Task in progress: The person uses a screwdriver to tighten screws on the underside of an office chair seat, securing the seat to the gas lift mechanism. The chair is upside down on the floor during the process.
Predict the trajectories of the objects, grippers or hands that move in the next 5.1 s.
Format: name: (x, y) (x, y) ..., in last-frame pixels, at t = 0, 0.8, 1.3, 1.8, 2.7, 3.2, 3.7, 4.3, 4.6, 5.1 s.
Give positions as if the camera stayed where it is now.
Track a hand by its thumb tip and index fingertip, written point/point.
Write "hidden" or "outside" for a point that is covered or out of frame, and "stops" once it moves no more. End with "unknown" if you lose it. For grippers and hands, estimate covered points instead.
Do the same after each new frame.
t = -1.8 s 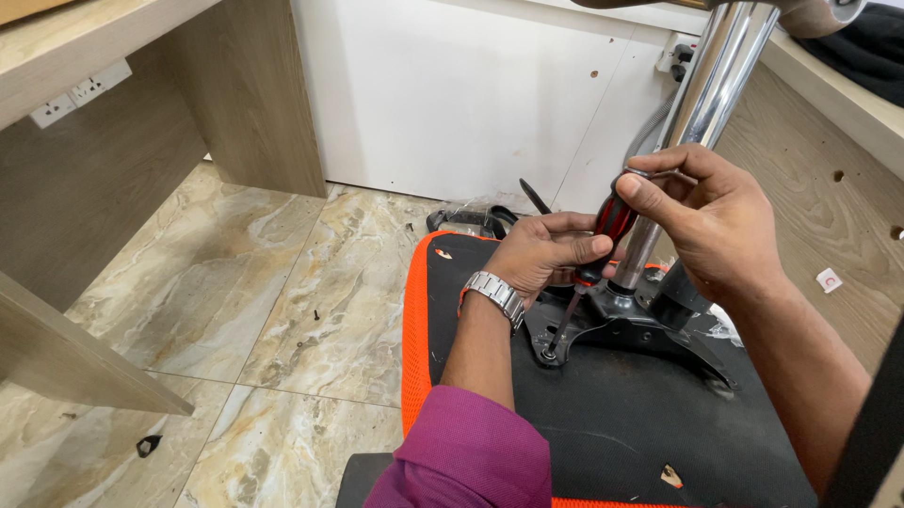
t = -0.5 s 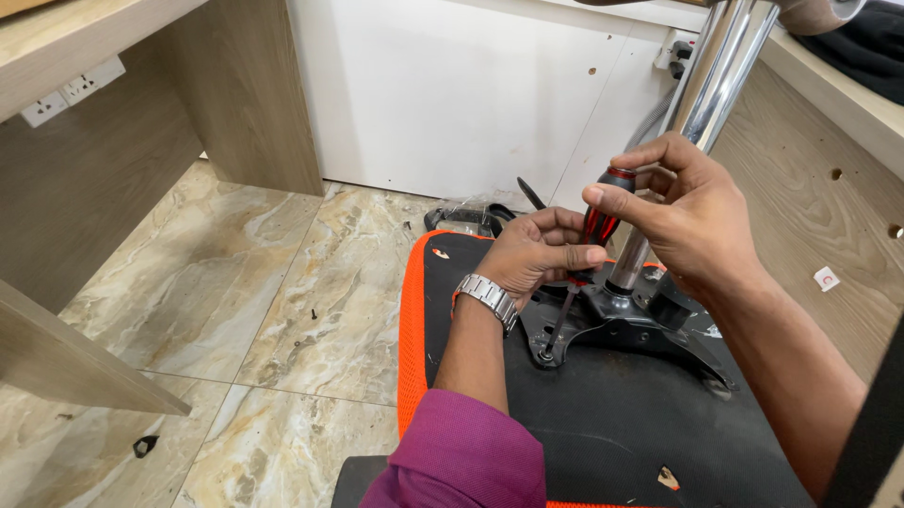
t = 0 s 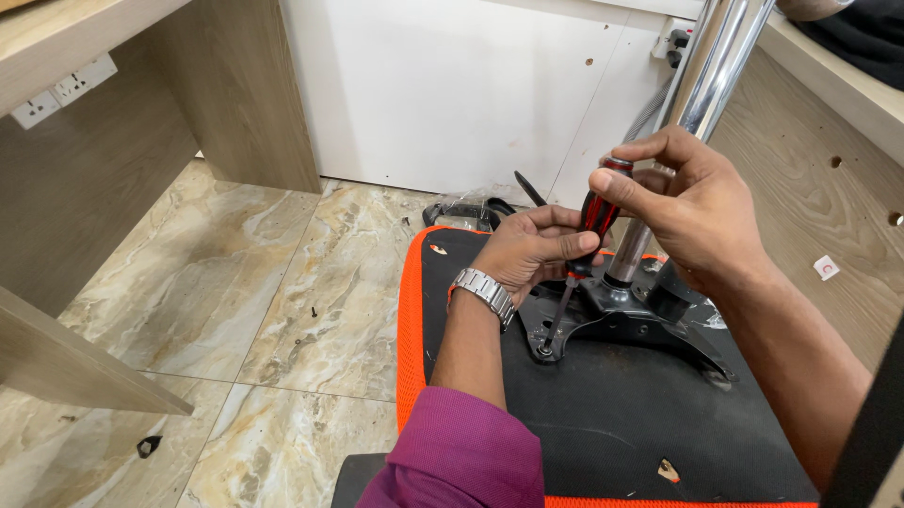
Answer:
left hand: (592, 236)/(590, 223) (599, 246)/(591, 229) (591, 231)/(584, 222) (588, 220)/(584, 220) (589, 235)/(591, 223) (602, 255)/(586, 229) (593, 244)/(589, 223) (590, 236)/(600, 229) (596, 251)/(595, 229) (589, 232)/(601, 235)
right hand: (603, 177)/(614, 160) (601, 177)/(623, 164) (617, 176)/(615, 154) (610, 190)/(623, 155) (612, 198)/(616, 155) (596, 198)/(612, 165) (608, 187)/(611, 155) (620, 198)/(623, 139) (605, 190)/(613, 161) (609, 204)/(609, 160)

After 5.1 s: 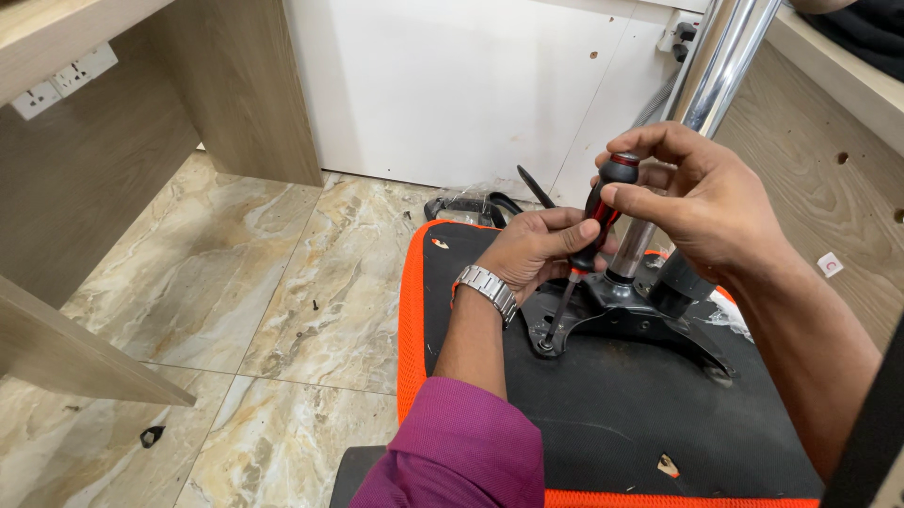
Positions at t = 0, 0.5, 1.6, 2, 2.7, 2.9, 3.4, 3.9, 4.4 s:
left hand: (593, 225)/(605, 229) (608, 239)/(601, 228) (601, 232)/(606, 225) (601, 226)/(608, 221) (606, 226)/(611, 221) (608, 230)/(610, 223) (599, 224)/(608, 209) (589, 218)/(600, 210) (607, 238)/(582, 214)
right hand: (613, 196)/(615, 153) (604, 184)/(626, 159) (595, 196)/(616, 153) (605, 173)/(620, 157) (618, 163)/(631, 143) (619, 167)/(631, 148) (638, 155)/(642, 149) (635, 162)/(630, 147) (599, 180)/(623, 156)

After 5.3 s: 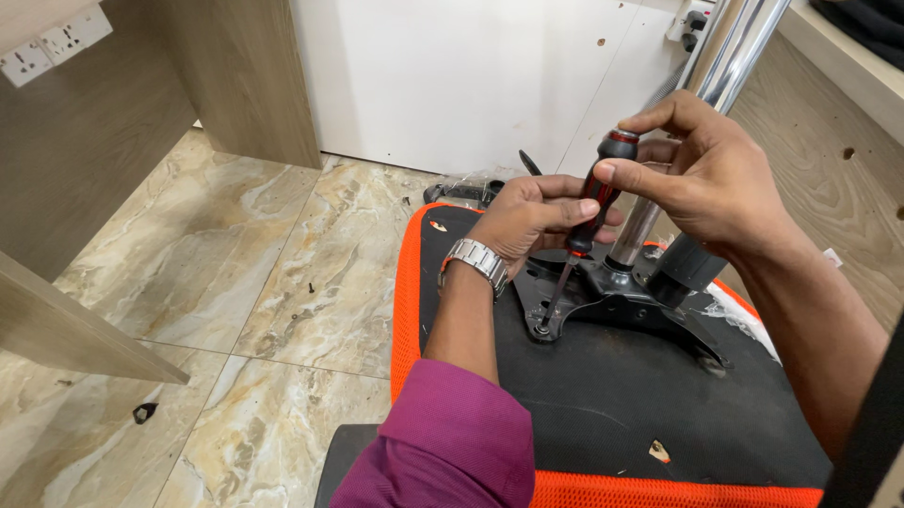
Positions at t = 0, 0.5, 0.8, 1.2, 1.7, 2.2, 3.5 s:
left hand: (599, 207)/(603, 197) (614, 223)/(584, 197) (600, 213)/(593, 195) (616, 234)/(577, 203) (604, 226)/(583, 199) (609, 215)/(616, 201) (602, 216)/(599, 198)
right hand: (606, 169)/(625, 134) (597, 172)/(627, 141) (607, 170)/(620, 132) (586, 170)/(632, 139) (608, 166)/(636, 139) (619, 165)/(634, 132) (621, 173)/(636, 134)

